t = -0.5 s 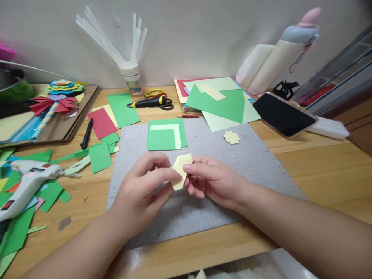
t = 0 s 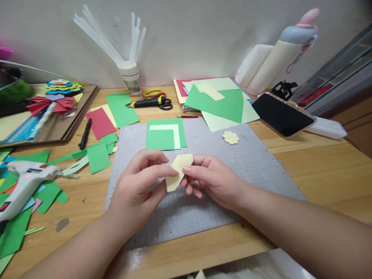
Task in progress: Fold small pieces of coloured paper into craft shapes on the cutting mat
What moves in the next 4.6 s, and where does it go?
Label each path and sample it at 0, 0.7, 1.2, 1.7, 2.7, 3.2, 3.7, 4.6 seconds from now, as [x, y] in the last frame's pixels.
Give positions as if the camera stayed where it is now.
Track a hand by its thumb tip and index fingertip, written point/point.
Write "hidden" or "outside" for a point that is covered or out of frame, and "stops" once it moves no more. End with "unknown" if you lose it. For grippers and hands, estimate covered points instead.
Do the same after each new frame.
pale yellow folded paper: [179, 171] [174, 176] [177, 177] [179, 180] [182, 187] [181, 186] [181, 183] [180, 174]
left hand: [160, 174]/[178, 175] [178, 174]/[170, 177] [177, 171]/[171, 177] [179, 177]/[169, 193] [178, 183]/[176, 204] [173, 176]/[170, 195] [166, 166]/[168, 188] [180, 184]/[173, 199]
right hand: [180, 168]/[180, 175] [176, 175]/[183, 179] [175, 180]/[178, 178] [177, 179]/[181, 186] [180, 185]/[193, 190] [180, 183]/[192, 190] [180, 180]/[191, 187] [179, 173]/[187, 181]

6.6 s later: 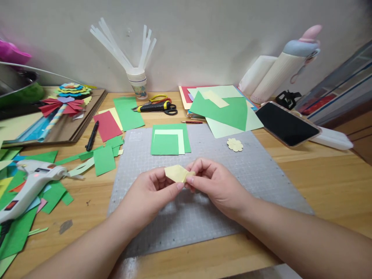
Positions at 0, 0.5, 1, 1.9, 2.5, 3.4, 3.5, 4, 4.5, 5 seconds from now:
left hand: [189, 184]/[186, 183] [182, 178]/[178, 187] [183, 179]/[180, 188] [185, 183]/[183, 190] [187, 185]/[185, 191] [188, 185]/[188, 188] [187, 185]/[188, 188] [187, 187]/[191, 189] [186, 184]/[185, 190] [184, 183]/[182, 187]
right hand: [184, 180]/[195, 180] [185, 179]/[193, 180] [184, 179]/[195, 178] [184, 178]/[196, 178] [184, 178]/[195, 179] [184, 180]/[195, 179] [183, 180]/[195, 179] [183, 180]/[194, 177] [179, 191]/[186, 176] [182, 184]/[192, 187]

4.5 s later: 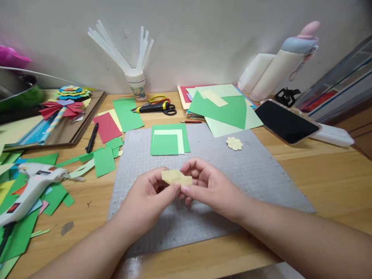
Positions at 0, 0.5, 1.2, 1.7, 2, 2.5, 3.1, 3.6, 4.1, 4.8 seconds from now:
pale yellow folded paper: [176, 178] [175, 176] [178, 177] [177, 175] [178, 185] [179, 174] [186, 171] [181, 173] [179, 175] [176, 177]
left hand: [185, 184]/[184, 190] [183, 183]/[181, 187] [190, 187]/[191, 191] [186, 183]/[183, 190] [189, 192]/[180, 198] [187, 183]/[184, 192] [169, 178]/[172, 161] [169, 184]/[182, 188] [180, 180]/[176, 185] [181, 180]/[168, 183]
right hand: [178, 191]/[185, 176] [181, 184]/[191, 187] [180, 181]/[187, 189] [180, 179]/[189, 183] [184, 194]/[189, 189] [180, 180]/[185, 182] [190, 172]/[196, 179] [184, 173]/[189, 184] [182, 181]/[190, 186] [177, 189]/[185, 193]

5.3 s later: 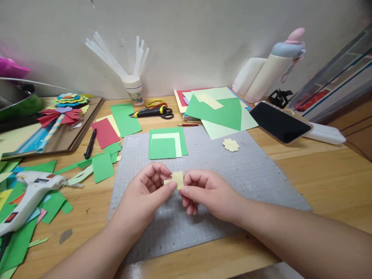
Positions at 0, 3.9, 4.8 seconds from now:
pale yellow folded paper: [176, 181] [177, 171] [175, 178]
left hand: [177, 181]/[169, 177] [169, 172]/[163, 163] [186, 184]/[177, 197]
right hand: [179, 190]/[187, 195] [182, 174]/[186, 183] [177, 183]/[185, 192]

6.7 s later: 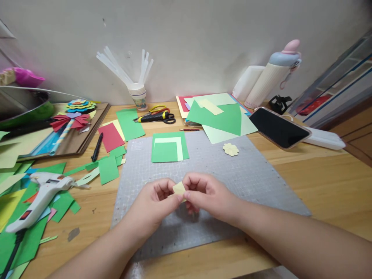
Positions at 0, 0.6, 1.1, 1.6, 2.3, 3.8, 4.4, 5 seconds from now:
pale yellow folded paper: [179, 190] [182, 201] [183, 205] [179, 185] [178, 185] [180, 189] [182, 197] [183, 199]
left hand: [192, 194]/[183, 202] [190, 205]/[180, 207] [193, 211]/[182, 213] [185, 190]/[179, 193] [188, 190]/[177, 191] [185, 192]/[175, 197] [190, 200]/[177, 204] [186, 199]/[175, 204]
right hand: [180, 196]/[187, 196] [182, 202]/[189, 204] [183, 199]/[190, 208] [179, 193]/[188, 197] [182, 190]/[190, 196] [179, 195]/[191, 200] [176, 204]/[187, 199] [183, 190]/[188, 203]

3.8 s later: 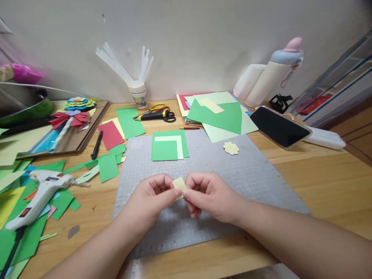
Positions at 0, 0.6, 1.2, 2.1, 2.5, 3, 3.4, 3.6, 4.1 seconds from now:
pale yellow folded paper: [180, 187] [182, 195] [183, 197] [179, 180] [179, 180] [179, 178] [186, 195] [184, 188] [181, 181]
left hand: [185, 190]/[175, 195] [190, 198]/[177, 202] [186, 197]/[175, 202] [188, 188]/[182, 195] [185, 186]/[177, 196] [182, 183]/[181, 184] [173, 190]/[185, 194] [174, 187]/[181, 179] [183, 184]/[179, 190]
right hand: [179, 193]/[191, 198] [176, 202]/[187, 197] [183, 188]/[188, 201] [180, 185]/[189, 196] [180, 184]/[189, 197] [180, 183]/[189, 194] [187, 179]/[184, 197] [184, 183]/[187, 193] [181, 181]/[187, 191]

